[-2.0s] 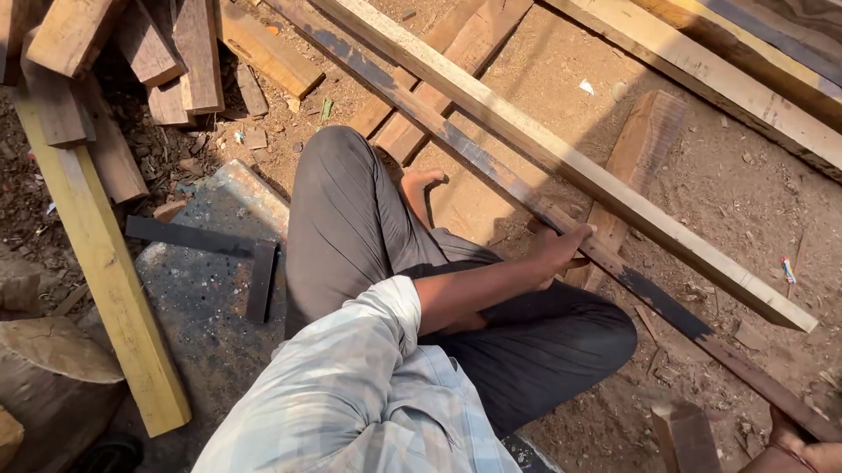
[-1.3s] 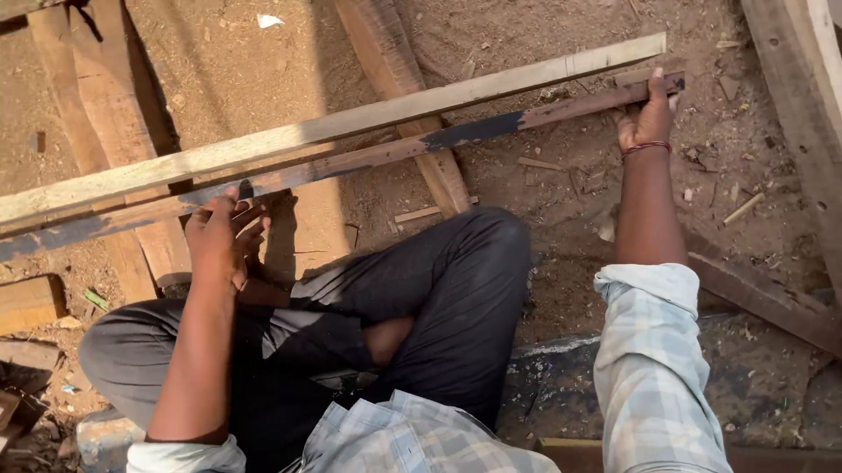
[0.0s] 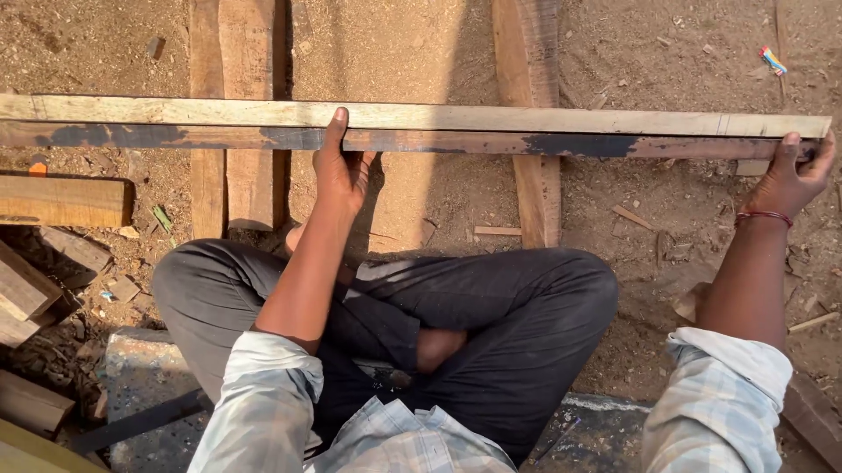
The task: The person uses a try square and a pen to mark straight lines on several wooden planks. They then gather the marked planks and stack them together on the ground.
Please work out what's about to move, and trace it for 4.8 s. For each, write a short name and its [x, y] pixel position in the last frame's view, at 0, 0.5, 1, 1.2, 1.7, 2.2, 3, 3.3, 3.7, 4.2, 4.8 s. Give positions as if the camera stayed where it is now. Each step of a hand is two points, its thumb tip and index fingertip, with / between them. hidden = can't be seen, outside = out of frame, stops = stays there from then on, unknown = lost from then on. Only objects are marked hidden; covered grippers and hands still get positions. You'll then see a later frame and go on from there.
dark brown plank with black paint patches: [362, 139] [343, 126] [363, 107] [344, 110] [309, 109] [308, 115] [343, 139] [322, 142] [344, 146] [357, 154] [349, 153]
left hand: [339, 112]/[351, 113] [335, 101]/[347, 110] [339, 93]/[341, 115] [340, 91]/[339, 113] [309, 77]/[343, 93] [310, 83]/[325, 97] [322, 114]/[322, 129] [310, 116]/[307, 119] [325, 120]/[323, 112] [331, 127]/[328, 127] [320, 126]/[316, 137]

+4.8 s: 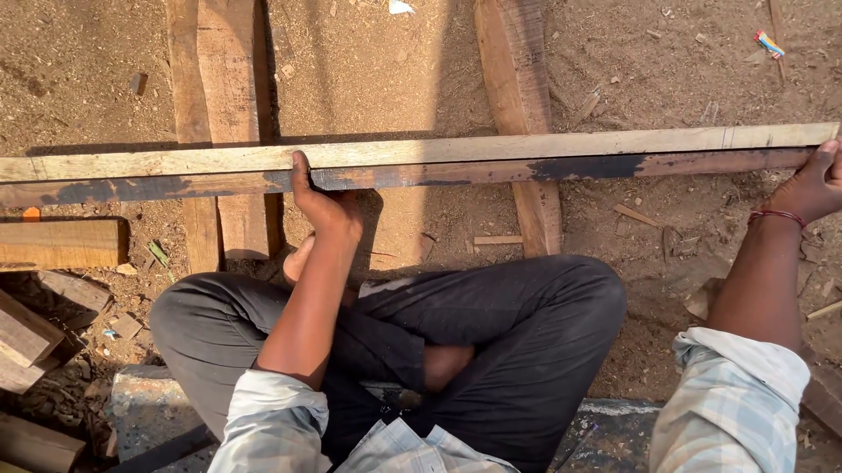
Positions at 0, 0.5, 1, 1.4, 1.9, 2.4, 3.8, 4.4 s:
dark brown plank with black paint patches: [329, 177] [327, 178] [335, 182] [322, 168] [303, 152] [307, 156] [284, 171] [284, 171]
left hand: [298, 155]/[297, 162] [292, 152]/[294, 153] [302, 149]/[309, 148] [315, 135]/[307, 155] [319, 127]/[303, 140] [322, 132]/[305, 155] [611, 284]/[616, 208] [695, 244]/[663, 214]
right hand: [837, 140]/[829, 133] outside/[837, 121] [791, 104]/[788, 98] [352, 146]/[370, 128] outside outside unknown

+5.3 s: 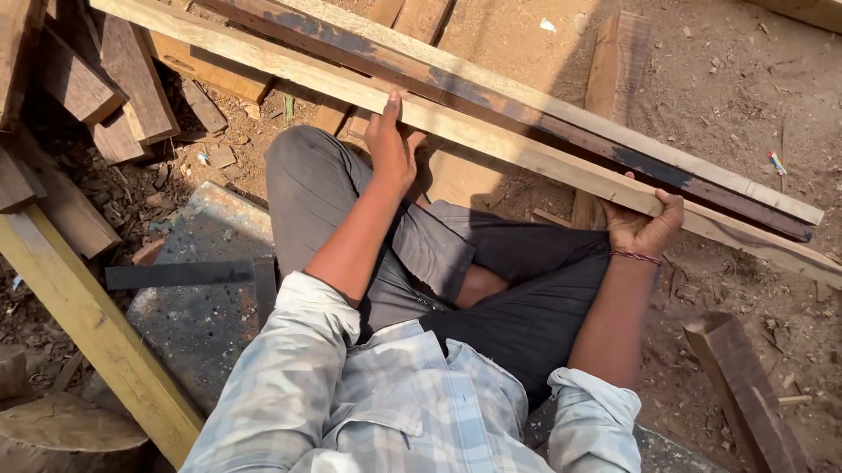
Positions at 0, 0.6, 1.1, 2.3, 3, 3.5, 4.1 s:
dark brown plank with black paint patches: [467, 92] [467, 92] [467, 92] [467, 92] [467, 92] [436, 68] [433, 72]
pale wooden plank: [460, 129] [437, 129] [447, 119] [452, 119] [458, 107] [428, 92] [431, 99]
left hand: [393, 96]/[397, 91] [379, 97]/[390, 99] [415, 94]/[379, 111] [439, 96]/[432, 115] [447, 95]/[426, 115] [454, 88]/[425, 112] [454, 86]/[444, 107]
right hand: [665, 189]/[652, 173] [643, 187]/[633, 168] [648, 165]/[627, 177] [612, 172]/[647, 195] [584, 116]/[626, 98] [464, 65]/[483, 91] [469, 74]/[483, 84]

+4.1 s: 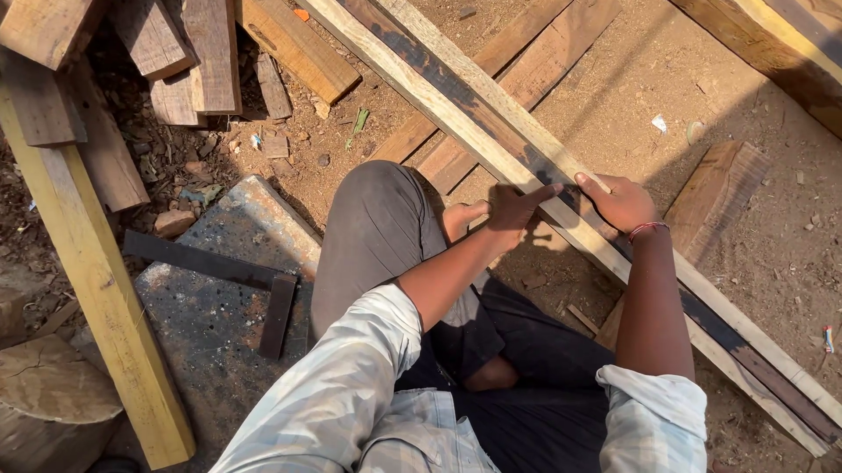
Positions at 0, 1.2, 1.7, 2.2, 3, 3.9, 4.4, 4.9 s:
dark brown plank with black paint patches: [542, 168] [497, 209] [478, 195] [560, 195] [554, 197] [621, 232] [617, 221] [617, 221]
pale wooden plank: [526, 187] [528, 244] [418, 181] [501, 170] [508, 187] [597, 242] [602, 235] [602, 235]
yellow-edged wooden plank: [783, 59] [783, 59] [783, 59] [783, 59] [783, 59] [783, 59] [783, 59] [644, 8]
left hand: [557, 186]/[535, 191] [512, 210]/[491, 197] [528, 217]/[506, 194] [554, 191]/[544, 160] [549, 199]/[541, 172] [623, 239]/[626, 183] [635, 205]/[637, 155] [694, 48]/[717, 12]
right hand: [578, 177]/[586, 183] outside unknown

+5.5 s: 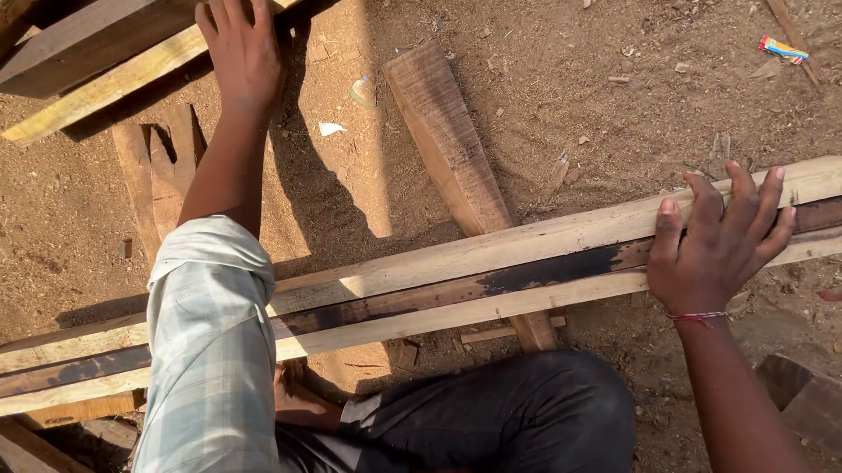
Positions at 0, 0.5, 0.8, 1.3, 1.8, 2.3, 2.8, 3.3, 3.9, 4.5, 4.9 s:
yellow-edged wooden plank: [276, 7] [311, 14] [328, 17] [234, 200] [247, 350] [272, 420] [316, 325] [341, 284] [345, 342] [326, 330] [329, 358]
right hand: [666, 201]/[687, 180] [666, 197]/[686, 180] [646, 197]/[664, 181] [627, 187]/[667, 161] [489, 171]/[479, 146] [510, 287]/[514, 249] [520, 202]/[532, 196] [585, 220]/[633, 197] outside outside outside

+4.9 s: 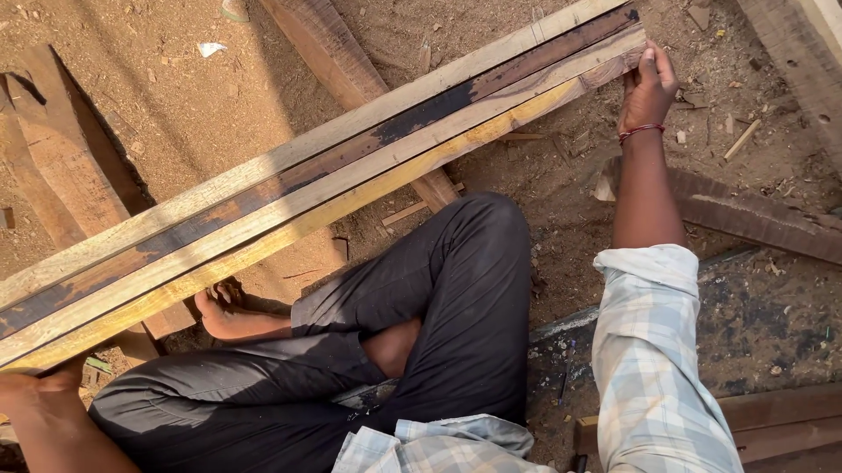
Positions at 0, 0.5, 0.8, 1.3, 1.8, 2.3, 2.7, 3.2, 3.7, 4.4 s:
yellow-edged wooden plank: [226, 265] [244, 255] [226, 271] [243, 259] [244, 237] stops
grey-brown wooden plank: outside outside outside outside outside outside outside outside outside [218, 191]
left hand: outside/[25, 305] outside/[20, 298] outside [244, 197]/[180, 177] [245, 180]/[192, 178] [119, 34]/outside outside [9, 14]/outside outside outside
right hand: [649, 48]/[645, 38] [667, 35]/[673, 8] [633, 3]/outside [492, 74]/[518, 23] [487, 65]/[508, 22] [374, 142]/[370, 84] [345, 135]/[343, 72] [352, 141]/[350, 78] [351, 136]/[349, 73] [314, 87]/[289, 100]

